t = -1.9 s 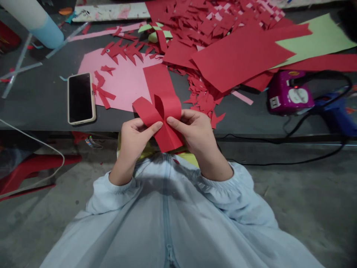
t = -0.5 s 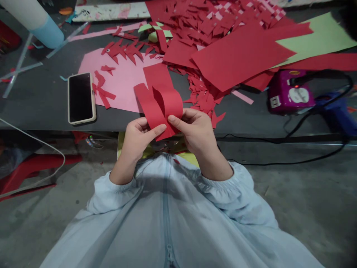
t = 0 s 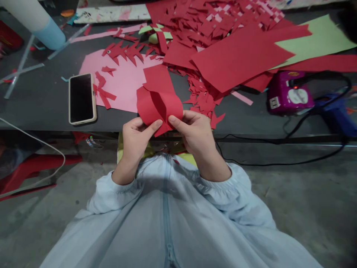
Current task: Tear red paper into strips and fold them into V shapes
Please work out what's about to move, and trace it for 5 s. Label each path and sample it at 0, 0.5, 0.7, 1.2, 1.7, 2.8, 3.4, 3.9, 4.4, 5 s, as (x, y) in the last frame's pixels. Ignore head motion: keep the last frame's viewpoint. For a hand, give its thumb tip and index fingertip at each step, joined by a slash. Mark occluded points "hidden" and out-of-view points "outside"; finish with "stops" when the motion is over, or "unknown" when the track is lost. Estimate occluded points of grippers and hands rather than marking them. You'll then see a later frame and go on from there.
red paper strip with lengthwise fold: (148, 108) (149, 106) (149, 106) (144, 107) (151, 115) (169, 121) (160, 113) (155, 115) (146, 116) (143, 120)
flat red paper strip: (171, 104) (168, 103) (169, 103) (175, 99) (178, 92) (174, 85) stops
left hand: (164, 122)/(159, 118) (166, 124)/(160, 124) (166, 121)/(160, 121) (161, 116)/(156, 119) (170, 126)/(176, 136) (150, 124)/(154, 121) (155, 121)/(154, 120) (142, 130)/(143, 123) (140, 130)/(138, 120) (146, 139)/(143, 123)
right hand: (167, 118)/(168, 119) (164, 123)/(167, 123) (165, 120)/(168, 121) (171, 113)/(175, 116) (204, 108)/(209, 98) (195, 121)/(182, 124) (169, 119)/(167, 116) (160, 115)/(158, 121) (146, 115)/(151, 120) (146, 114)/(151, 120)

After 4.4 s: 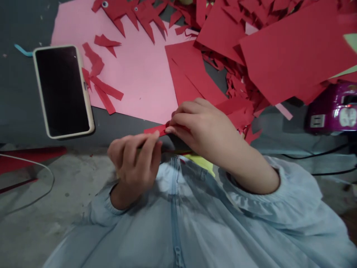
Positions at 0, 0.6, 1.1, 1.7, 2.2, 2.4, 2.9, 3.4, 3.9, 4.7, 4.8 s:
red paper strip with lengthwise fold: (169, 127) (162, 130) (158, 131) (159, 129) (159, 133) (161, 133) (160, 134) (159, 135) (159, 135) (182, 132) (182, 132)
left hand: (160, 147)/(161, 136) (166, 156)/(166, 138) (167, 156)/(164, 139) (165, 153)/(161, 137) (165, 158)/(163, 140) (166, 159)/(163, 142) (165, 160)/(165, 146) (159, 160)/(160, 144) (155, 157)/(154, 141) (156, 160)/(156, 141) (157, 162)/(158, 142)
right hand: (169, 126)/(171, 130) (168, 123)/(171, 129) (167, 123)/(169, 128) (167, 123)/(167, 127) (168, 128)/(167, 134) (174, 128)/(171, 133) (171, 131)/(168, 134) (170, 129)/(165, 135) (169, 129)/(167, 135) (193, 126)/(194, 131) (194, 126)/(194, 131)

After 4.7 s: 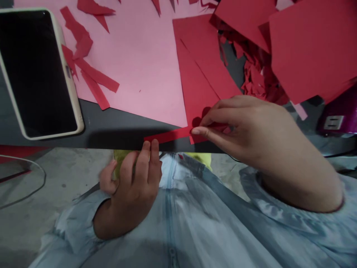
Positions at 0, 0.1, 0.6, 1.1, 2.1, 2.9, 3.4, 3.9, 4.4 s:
red paper strip with lengthwise fold: (187, 132) (187, 132) (186, 132) (185, 132) (186, 132) (182, 135) (196, 133) stops
left hand: (156, 162)/(157, 143) (157, 164)/(160, 144) (152, 164)/(165, 146) (151, 162)/(162, 144) (160, 163)/(164, 144) (178, 161)/(180, 142) (174, 159)/(183, 137) (166, 158)/(181, 137) (166, 158)/(178, 137)
right hand: (200, 126)/(199, 131) (201, 125)/(200, 131) (196, 126)/(198, 132) (196, 124)/(198, 130) (196, 122)/(195, 121) (190, 129)/(190, 131) (213, 129)/(215, 134) (213, 127)/(214, 138) (213, 125)/(215, 135)

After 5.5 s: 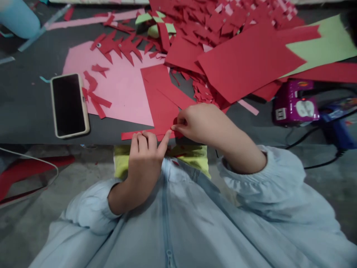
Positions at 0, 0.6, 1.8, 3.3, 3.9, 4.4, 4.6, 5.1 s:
red paper strip with lengthwise fold: (162, 133) (159, 133) (152, 133) (147, 132) (148, 133) (146, 130) stops
left hand: (154, 147)/(169, 131) (145, 150)/(150, 133) (144, 150)/(147, 133) (151, 151)/(154, 131) (147, 149)/(168, 132) (143, 150)/(150, 134) (134, 148)/(137, 132) (164, 147)/(170, 133)
right hand: (176, 125)/(182, 127) (173, 126)/(179, 129) (159, 129)/(165, 131) (179, 128)/(183, 136) (180, 129)/(182, 136) (178, 127)/(181, 133) (179, 126)/(181, 132) (183, 126)/(187, 135)

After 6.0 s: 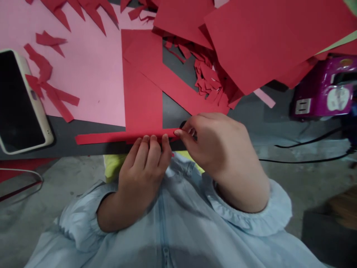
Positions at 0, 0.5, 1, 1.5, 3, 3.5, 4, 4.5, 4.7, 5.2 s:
red paper strip with lengthwise fold: (130, 136) (132, 136) (130, 137) (133, 136) (133, 140) (133, 139) (134, 138) (131, 139) (130, 139) (131, 144)
left hand: (159, 153)/(165, 139) (160, 154)/(184, 137) (162, 157)/(172, 138) (154, 158)/(156, 138) (91, 165)/(94, 146) (91, 165)/(93, 146) (93, 164)/(101, 146) (91, 156)/(88, 136) (92, 154)/(89, 135) (85, 158)/(93, 150)
right hand: (183, 130)/(186, 139) (198, 134)/(204, 142) (186, 144)/(180, 135) (182, 147)/(168, 134) (107, 160)/(104, 147) (151, 154)/(143, 140) (202, 147)/(182, 134) (203, 149)/(182, 134) (199, 149)/(181, 133) (193, 148)/(184, 135)

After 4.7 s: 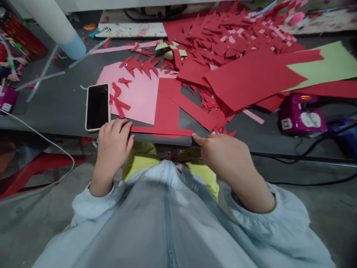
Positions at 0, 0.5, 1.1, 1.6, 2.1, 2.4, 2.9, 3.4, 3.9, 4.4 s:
red paper strip with lengthwise fold: (157, 131) (157, 134) (157, 133) (161, 133) (165, 157) (170, 153) (175, 146) (177, 165) (171, 150) (190, 143)
left hand: (133, 135)/(132, 125) (128, 136)/(132, 134) (132, 137)/(133, 132) (137, 133)/(137, 133) (151, 154)/(156, 157) (170, 160)/(165, 137) (178, 147)/(164, 131) (178, 142)/(167, 142) (156, 121)/(146, 128) (155, 135)/(146, 133)
right hand: (207, 144)/(194, 136) (202, 141)/(196, 137) (203, 143)/(194, 136) (200, 138)/(193, 125) (174, 169)/(174, 159) (175, 163)/(175, 155) (177, 154)/(182, 152) (172, 168)/(175, 167) (181, 171)/(186, 170) (218, 149)/(222, 148)

